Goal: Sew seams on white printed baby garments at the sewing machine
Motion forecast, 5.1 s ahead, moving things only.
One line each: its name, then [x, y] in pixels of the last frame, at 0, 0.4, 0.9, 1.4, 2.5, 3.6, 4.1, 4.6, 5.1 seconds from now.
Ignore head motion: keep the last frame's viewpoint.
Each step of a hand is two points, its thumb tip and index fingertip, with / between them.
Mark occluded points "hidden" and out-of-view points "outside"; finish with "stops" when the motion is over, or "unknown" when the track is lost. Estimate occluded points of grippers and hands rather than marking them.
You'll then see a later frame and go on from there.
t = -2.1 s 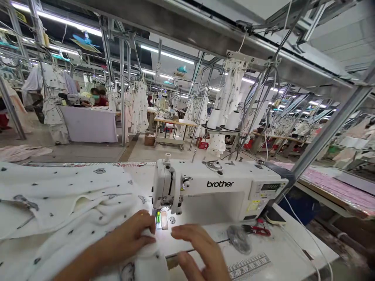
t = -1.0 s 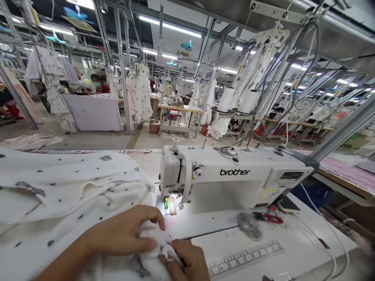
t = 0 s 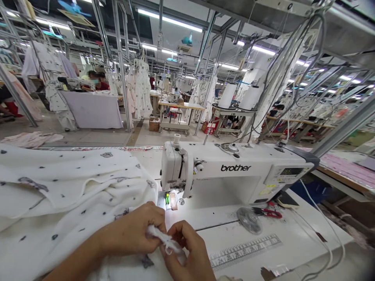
white printed baby garment: [73, 201] [72, 202] [72, 202] [83, 193] [102, 187] [94, 190] [96, 185] [99, 185] [90, 193]
left hand: [152, 241]/[162, 245] [162, 258]/[160, 249] [163, 258]/[159, 252] [164, 234]/[167, 231] [154, 206]/[155, 211] [156, 195]/[154, 204] [162, 192]/[157, 193] unknown
right hand: [168, 252]/[169, 241] [162, 256]/[170, 248] [170, 249]/[157, 248] [173, 254]/[167, 244] [172, 236]/[175, 236] [173, 224]/[176, 228] [172, 221]/[173, 223] [174, 223]/[170, 220] [168, 226]/[168, 213]

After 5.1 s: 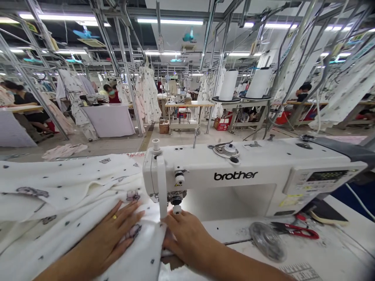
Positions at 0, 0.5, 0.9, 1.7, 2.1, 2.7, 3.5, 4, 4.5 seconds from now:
white printed baby garment: [76, 207] [79, 212] [83, 208] [87, 206] [88, 207] [92, 207] [90, 211] [91, 211] [84, 212]
left hand: [129, 236]/[144, 219] [145, 257]/[153, 258] [143, 236]/[132, 254] [140, 230]/[152, 230] [154, 240]/[166, 238] unknown
right hand: [161, 243]/[162, 227] [181, 214]/[178, 216] [165, 248]/[168, 232] [162, 253]/[162, 254] [167, 268]/[176, 253] [167, 258]/[175, 251] [171, 243]/[171, 235] [170, 241]/[177, 236] [170, 241]/[167, 235]

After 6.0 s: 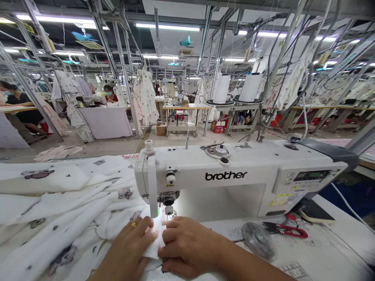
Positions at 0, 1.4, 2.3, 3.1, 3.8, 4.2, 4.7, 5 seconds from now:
white printed baby garment: [73, 212] [74, 208] [74, 212] [67, 209] [72, 210] [70, 210] [64, 212] [63, 213]
left hand: [141, 248]/[155, 244] [152, 231]/[161, 226] [150, 241]/[158, 242] [145, 238]/[159, 239] [151, 234]/[158, 234] [151, 233]/[155, 238] [151, 225]/[160, 222] [151, 220]/[160, 220]
right hand: [160, 275]/[162, 260] [160, 263]/[162, 250] [162, 263]/[162, 251] [160, 236]/[163, 234] [162, 237]/[157, 230] [161, 239]/[158, 237] [161, 233]/[159, 231] [160, 233]/[164, 229]

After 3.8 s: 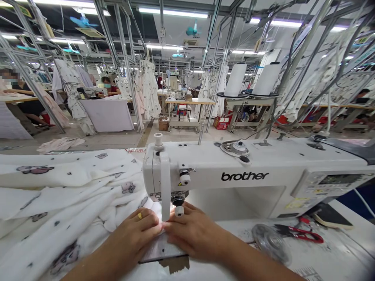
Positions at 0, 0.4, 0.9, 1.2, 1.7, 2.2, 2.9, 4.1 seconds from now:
white printed baby garment: [73, 207] [72, 207] [65, 209] stops
left hand: [158, 234]/[165, 234] [157, 233]/[162, 237] [158, 225]/[166, 221] [157, 219]/[166, 219] [157, 219]/[165, 216] [157, 221]/[164, 217] [153, 221]/[165, 217] [153, 217]/[164, 214]
right hand: [169, 237]/[164, 230] [168, 239]/[165, 237] [168, 232]/[165, 230] [167, 232]/[170, 228] [167, 233]/[165, 226] [167, 233]/[165, 225] [166, 233]/[168, 226] [167, 235]/[172, 226]

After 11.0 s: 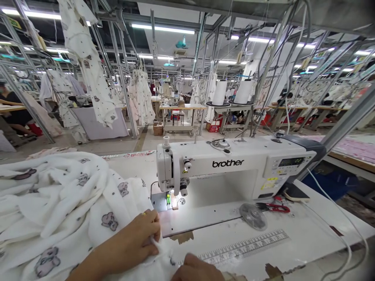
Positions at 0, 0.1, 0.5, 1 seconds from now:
left hand: [150, 252]/[157, 245] [149, 251]/[155, 246] [145, 248]/[155, 245] [142, 245]/[152, 236]

